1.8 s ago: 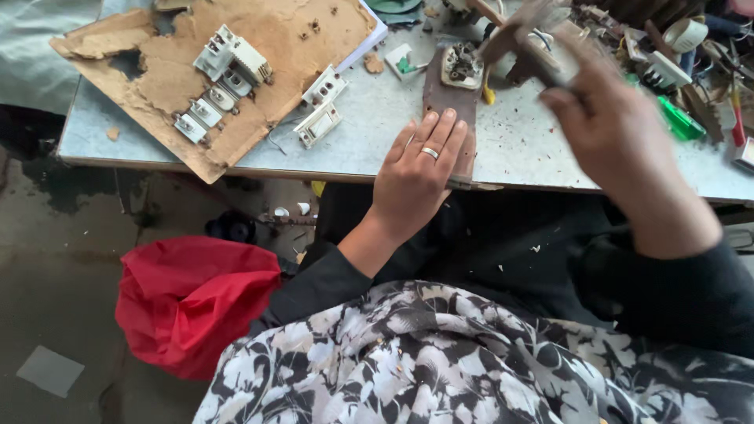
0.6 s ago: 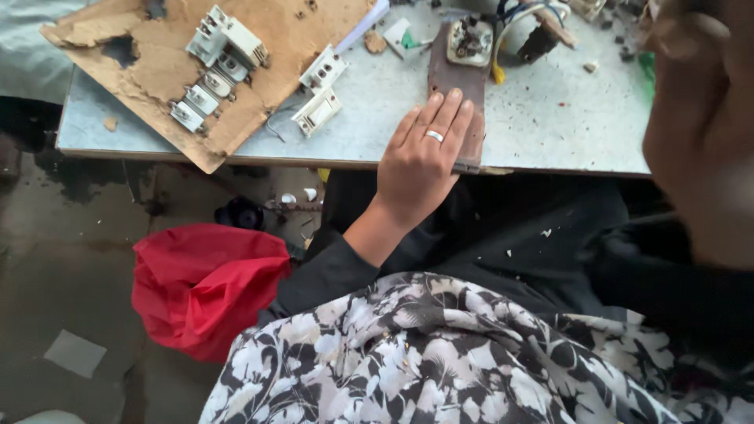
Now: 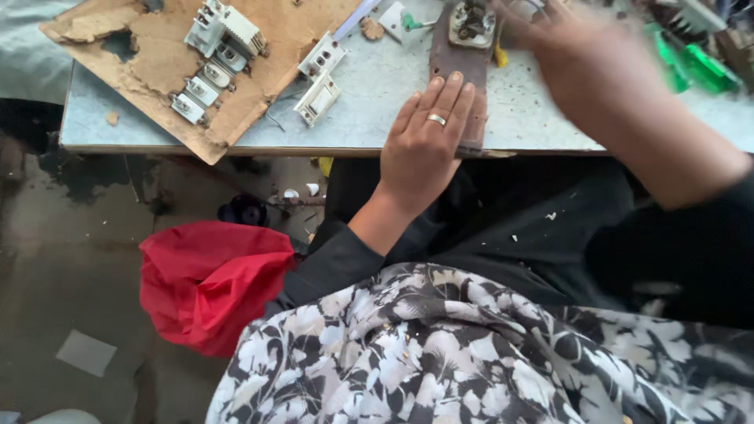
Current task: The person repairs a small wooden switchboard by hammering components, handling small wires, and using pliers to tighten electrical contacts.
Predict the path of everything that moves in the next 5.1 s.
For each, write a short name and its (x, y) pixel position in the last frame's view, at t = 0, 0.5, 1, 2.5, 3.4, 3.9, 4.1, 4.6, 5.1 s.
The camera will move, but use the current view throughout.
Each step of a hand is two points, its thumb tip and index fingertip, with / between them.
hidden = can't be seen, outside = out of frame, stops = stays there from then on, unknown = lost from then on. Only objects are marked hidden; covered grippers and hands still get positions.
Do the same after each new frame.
claw hammer with dark handle: hidden hidden (640, 32) (572, 73) (636, 80) outside (587, 27) outside outside
small brown wooden switchboard with white socket: (462, 68) (472, 86) (479, 81) (490, 69) (521, 26) (524, 44) (528, 37) (528, 29) (512, 28)
left hand: (451, 133)/(468, 85) (460, 141)/(476, 96) (466, 134)/(476, 95) (501, 159)/(471, 83) (437, 106)/(453, 62) (476, 152)/(475, 97) (511, 125)/(484, 77) (522, 124)/(495, 47) (513, 105)/(485, 50)
right hand: (544, 50)/outside (574, 65)/(562, 56) (585, 66)/(566, 29) (595, 112)/(585, 58) (635, 125)/(644, 79) (702, 73)/(743, 2) (598, 85)/(597, 64) (661, 72)/(679, 19) (699, 19)/outside

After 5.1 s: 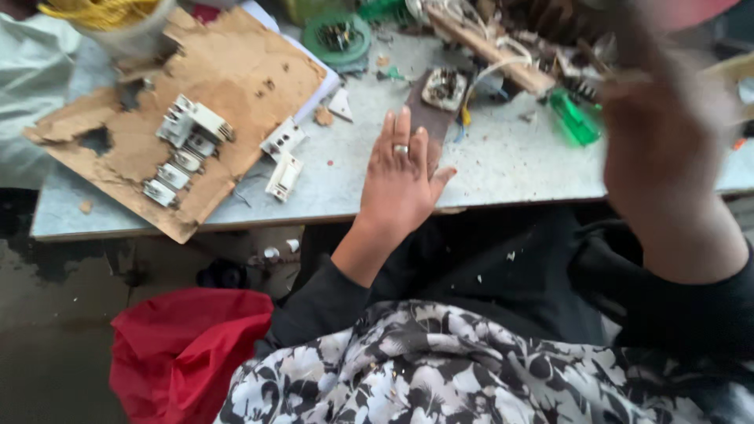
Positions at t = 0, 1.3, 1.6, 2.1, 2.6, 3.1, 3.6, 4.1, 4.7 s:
claw hammer with dark handle: (636, 41) (605, 157) stops
small brown wooden switchboard with white socket: (434, 115) (444, 132) stops
left hand: (452, 169)/(419, 126) (449, 109)/(445, 83) (442, 100)/(442, 84) (437, 84)/(434, 70) (434, 74)/(435, 60) (438, 73)/(437, 71) (444, 74)/(449, 56) (442, 74)/(446, 51) (448, 71)/(452, 59)
right hand: (580, 101)/(572, 81) (476, 104)/(463, 83) (451, 80)/(451, 68) (456, 89)/(445, 69) (442, 101)/(442, 76) (452, 81)/(459, 63) (457, 75)/(461, 58) (459, 73)/(463, 60) (464, 76)/(462, 53)

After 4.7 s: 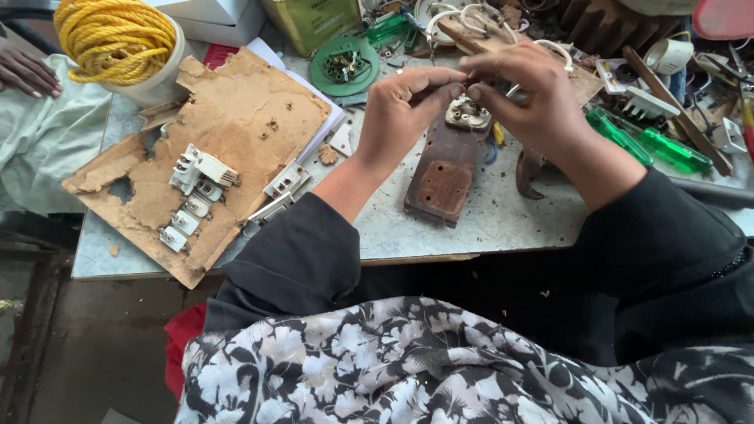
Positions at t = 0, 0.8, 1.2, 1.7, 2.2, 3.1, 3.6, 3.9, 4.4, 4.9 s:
left hand: (458, 91)/(462, 77) (459, 87)/(460, 74) (457, 87)/(461, 71) (455, 83)/(461, 68) (455, 78)/(458, 66) (446, 86)/(446, 73) (455, 99)/(453, 74) (447, 86)/(451, 68) (455, 96)/(453, 68) (447, 76)/(451, 80)

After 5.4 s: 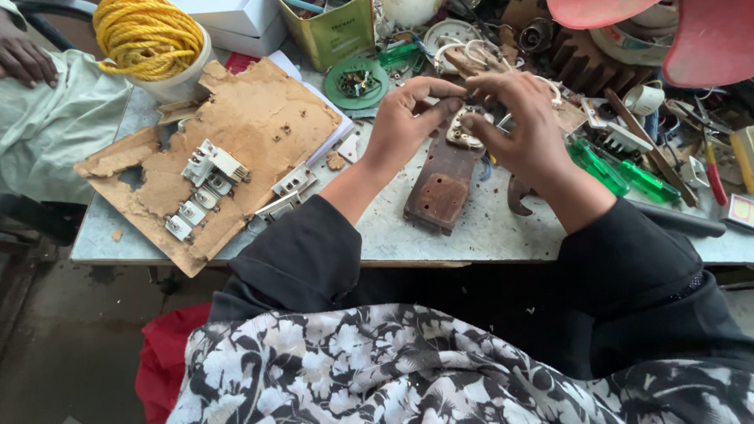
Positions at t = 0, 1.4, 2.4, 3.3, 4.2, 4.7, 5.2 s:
left hand: (457, 109)/(463, 99) (451, 109)/(450, 106) (453, 120)/(462, 97) (451, 122)/(461, 108) (450, 105)/(463, 85) (365, 58)/(378, 42) (348, 79)/(355, 68)
right hand: (473, 119)/(475, 94) (467, 119)/(476, 105) (472, 122)/(476, 109) (471, 125)/(472, 110) (485, 113)/(487, 92) (489, 112)/(493, 95) (481, 112)/(484, 92)

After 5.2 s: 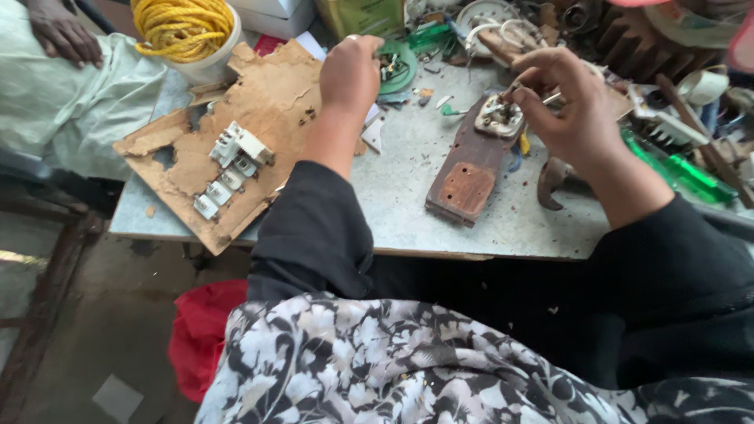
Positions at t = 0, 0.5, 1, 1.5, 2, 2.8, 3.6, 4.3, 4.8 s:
small brown wooden switchboard with white socket: (476, 159) (476, 159) (481, 160) (479, 163) (474, 161) (491, 146) (488, 117) (472, 107) (466, 110)
left hand: (372, 58)/(380, 45) (474, 131)/(482, 116) (455, 181)/(463, 168) (482, 145)/(482, 103) (494, 133)/(474, 71) (492, 157)/(480, 103) (473, 141)/(458, 128) (457, 121)/(449, 122) (456, 123)/(445, 121)
right hand: (514, 96)/(519, 75) (515, 100)/(523, 90) (536, 100)/(538, 95) (547, 95)/(550, 90) (517, 111)/(515, 107) (561, 110)/(543, 91) (592, 207)/(603, 178) (726, 197)/(718, 187) (680, 191)/(693, 176)

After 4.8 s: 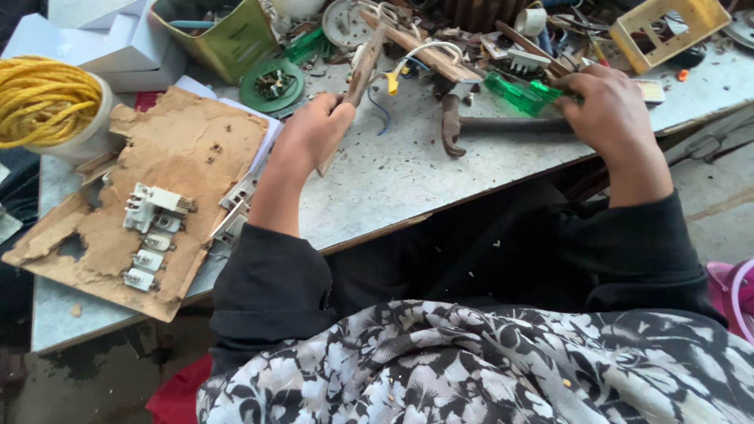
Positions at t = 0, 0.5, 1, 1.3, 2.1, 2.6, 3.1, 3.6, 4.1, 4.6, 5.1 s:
claw hammer with dark handle: (536, 125) (517, 128) (497, 129) (438, 115) hidden hidden hidden (352, 98) (369, 98) (390, 107) (412, 117)
small brown wooden switchboard with white socket: (353, 94) (359, 121) (368, 136) (368, 131) (368, 128) (366, 122) (366, 115) (366, 112) (367, 116) (363, 102) (356, 130)
left hand: (348, 108)/(341, 111) (371, 145)/(342, 94) (391, 133)/(330, 88) (390, 129)/(320, 91) (392, 125)/(306, 88) (390, 121)/(306, 84) (387, 116)/(305, 79) (383, 116)/(307, 83) (382, 112)/(305, 80) (385, 112)/(301, 79) (381, 125)/(311, 75)
right hand: (558, 100)/(563, 85) (527, 134)/(538, 114) (529, 141)/(540, 129) (483, 138)/(477, 105) (459, 67)/(452, 67) (459, 67)/(448, 59) (419, 83)/(413, 80) (428, 88)/(425, 83) (453, 92)/(456, 77) (472, 77)/(465, 65) (470, 133)/(448, 83)

